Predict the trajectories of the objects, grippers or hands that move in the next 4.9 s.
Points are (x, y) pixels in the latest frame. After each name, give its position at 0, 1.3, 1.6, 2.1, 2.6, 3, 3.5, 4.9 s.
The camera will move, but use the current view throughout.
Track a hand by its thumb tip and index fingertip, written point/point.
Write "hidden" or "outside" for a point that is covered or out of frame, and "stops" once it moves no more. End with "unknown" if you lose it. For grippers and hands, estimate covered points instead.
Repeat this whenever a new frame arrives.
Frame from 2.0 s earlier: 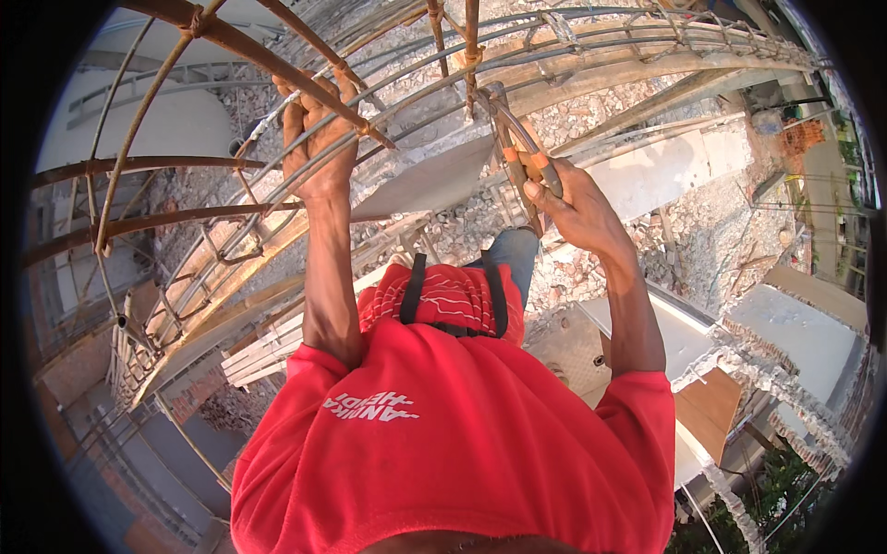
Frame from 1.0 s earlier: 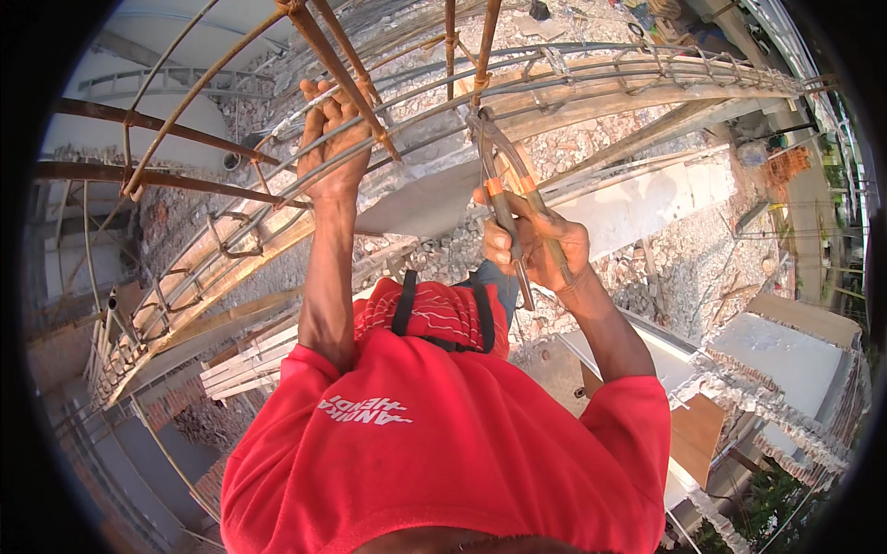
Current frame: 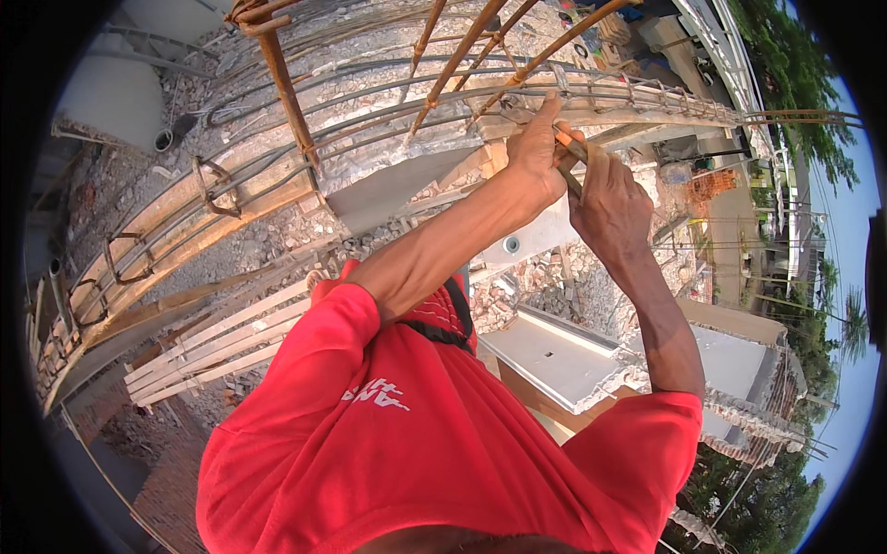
steel pincers with orange bands: (560, 143) (530, 165) (521, 170) (528, 194) (427, 258) (270, 267) (70, 220) (176, 259)
length of thin tie wire: hidden hidden hidden (507, 344) (526, 247) (513, 228) (520, 235) (422, 284)
left hand: (555, 96)/(553, 116) (541, 123)/(537, 154) (535, 124)/(543, 153) (548, 161)/(533, 187) (435, 230)/(446, 230) (210, 251)/(248, 227) (43, 206)/(57, 186) (365, 226)/(374, 229)
right hand: (579, 180)/(591, 150) (519, 217)/(534, 219) (506, 231)/(526, 225) (495, 243)/(507, 239) (530, 257)/(530, 260) (521, 248)/(518, 239) (523, 252)/(519, 251) (439, 297)/(428, 296)

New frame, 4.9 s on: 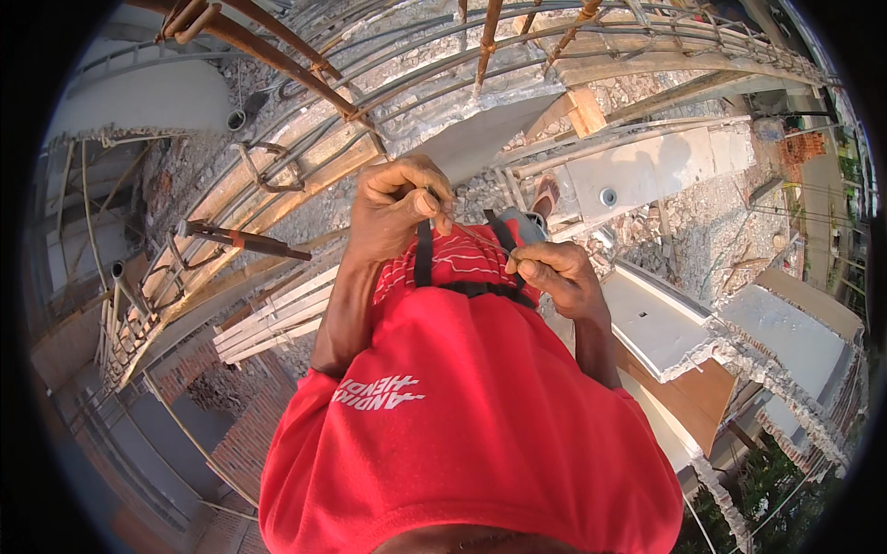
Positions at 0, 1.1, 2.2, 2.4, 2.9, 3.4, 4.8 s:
length of thin tie wire: (502, 251) (473, 203) (485, 193) (471, 198) (538, 205) (584, 200) (579, 116)
left hand: (430, 192)/(444, 193) (449, 182)/(434, 181) (430, 176)/(432, 191) (414, 173)/(416, 210) (522, 175)/(538, 176) (549, 122)/(565, 119) (552, 98)/(545, 98)
right hand: (523, 264)/(511, 261) (493, 227)/(485, 215) (499, 209)/(497, 192) (494, 223)/(485, 202) (541, 217)/(544, 201) (596, 239)/(599, 218) (584, 150)/(582, 127)

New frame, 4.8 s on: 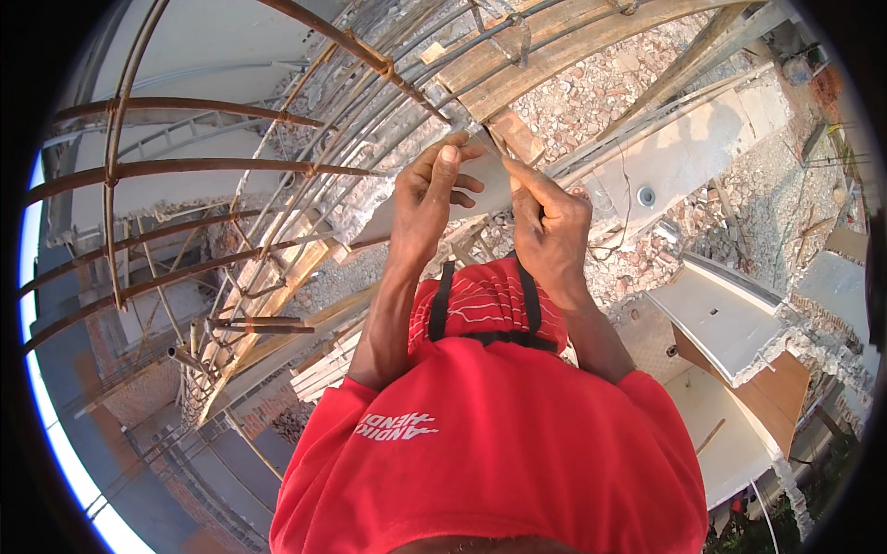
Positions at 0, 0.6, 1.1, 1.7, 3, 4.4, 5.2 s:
steel pincers with orange bands: (256, 325) (256, 325) (256, 325) (256, 325) (256, 325) (559, 178) (527, 188)
length of thin tie wire: (499, 154) (453, 102) (457, 130) (462, 138) (513, 157) (499, 160) (498, 206)
left hand: (454, 149)/(464, 143) (434, 135)/(432, 124) (443, 121)/(458, 121) (433, 136)/(452, 134) (287, 310)/(272, 330) (483, 163)/(508, 174) (479, 165)/(492, 197)
right hand: (513, 191)/(504, 165) (479, 95)/(451, 78) (457, 134)/(455, 115) (467, 140)/(465, 131) (502, 190)/(520, 164) (545, 208)/(554, 173) (504, 200)/(488, 211)

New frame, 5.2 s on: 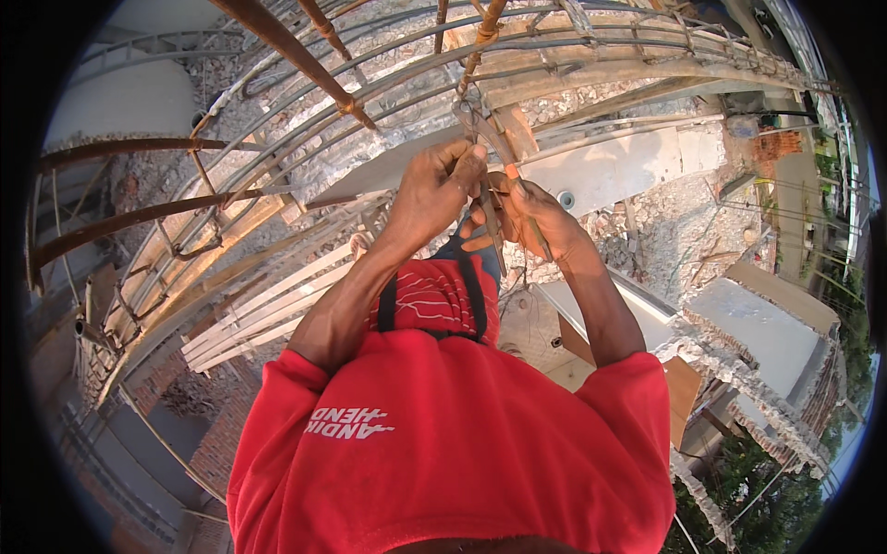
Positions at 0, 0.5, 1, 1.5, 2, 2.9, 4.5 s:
steel pincers with orange bands: (499, 180) (509, 164) (548, 135) (538, 153) (516, 163) (529, 164) (357, 250)
length of thin tie wire: (485, 194) (526, 239) (560, 280) (587, 316) (527, 278) hidden (548, 150)
left hand: (480, 151)/(477, 183) (518, 119)/(517, 138) (538, 73)/(541, 100) (533, 107)/(541, 125) (523, 123)/(513, 148) (537, 113)/(540, 134) (288, 279)/(325, 233)
right hand: (502, 192)/(472, 196) (499, 230)/(514, 212) (624, 177)/(629, 169) (553, 198)/(572, 199) (503, 211)/(507, 223) (525, 208)/(560, 213) (557, 177)/(546, 172)

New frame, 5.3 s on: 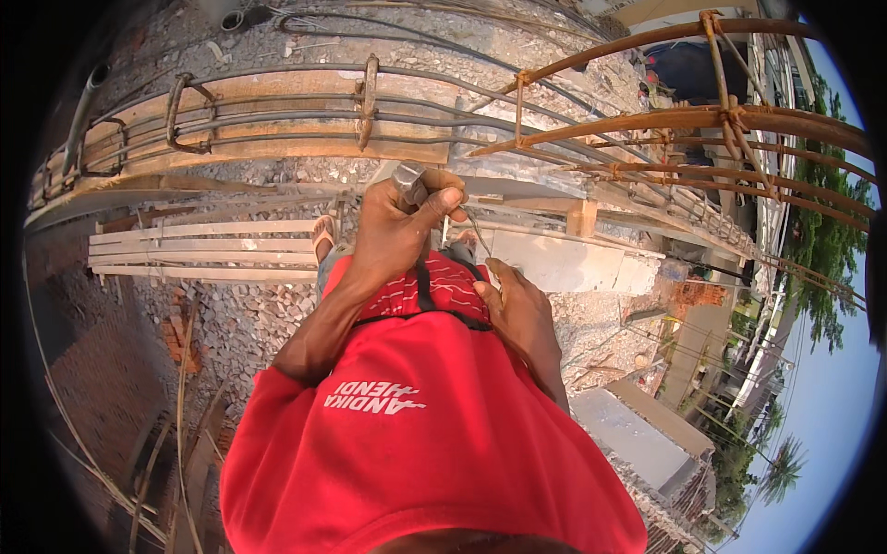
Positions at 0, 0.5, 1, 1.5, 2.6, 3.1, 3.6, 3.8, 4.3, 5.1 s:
steel pincers with orange bands: (412, 201) (465, 167) (465, 136) (419, 230) (227, 235) (155, 374) (155, 404) (120, 385) (63, 292) hidden
length of thin tie wire: (480, 241) (513, 168) (495, 133) (472, 211) (369, 189) (293, 157) (184, 234) (136, 221) (64, 265) hidden
left hand: (457, 192)/(455, 194) (486, 154)/(485, 97) (489, 146)/(471, 110) (449, 222)/(445, 193) (232, 192)/(254, 198) (132, 342)/(147, 340) (124, 393)/(135, 381) (92, 394)/(97, 379) (52, 290)/(56, 278) unknown
right hand: (485, 280)/(497, 256) (522, 190)/(509, 174) (504, 154)/(490, 137) (483, 223)/(467, 215) (393, 208)/(376, 188) (302, 174)/(300, 159) (200, 240)/(197, 237) (146, 233)/(143, 235) (75, 294)/(68, 267) unknown

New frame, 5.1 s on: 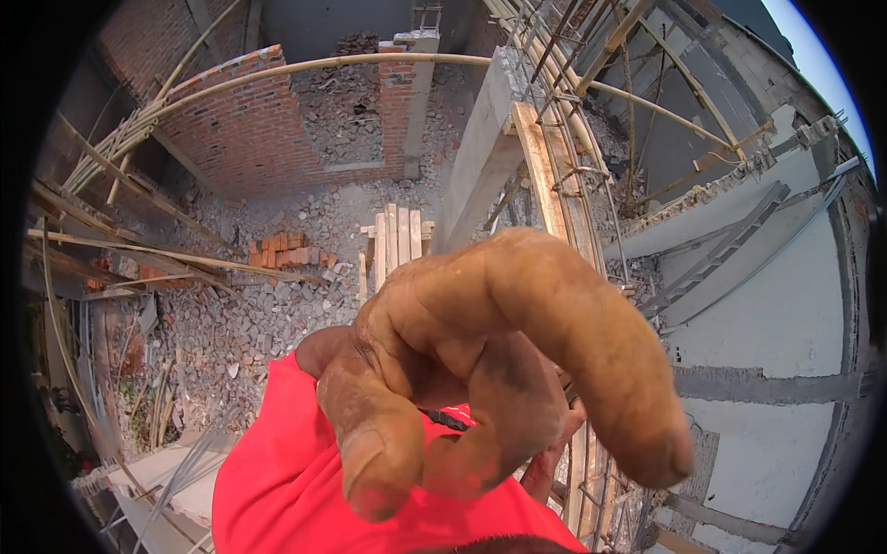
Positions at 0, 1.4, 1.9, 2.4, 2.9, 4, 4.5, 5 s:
steel pincers with orange bands: hidden (577, 163) (625, 252) (598, 284) (608, 272) (560, 191) stops
length of thin tie wire: hidden (555, 216) (623, 312) (599, 334) (573, 355) (513, 139) (480, 150) (440, 209)
left hand: (383, 454)/(561, 362) (522, 32)/(522, 39) (519, 84)/(531, 70) (535, 97)/(548, 89) (541, 87)/(546, 84) (517, 107)/(537, 96) (519, 109)/(557, 94) (519, 103)/(567, 88)
right hand: (550, 378)/(557, 373) (548, 191)/(536, 204) (627, 295)/(613, 301) (593, 315)/(570, 330) (579, 316)/(561, 365) (500, 131)/(495, 139) (469, 144)/(469, 147) (430, 204)/(429, 207)

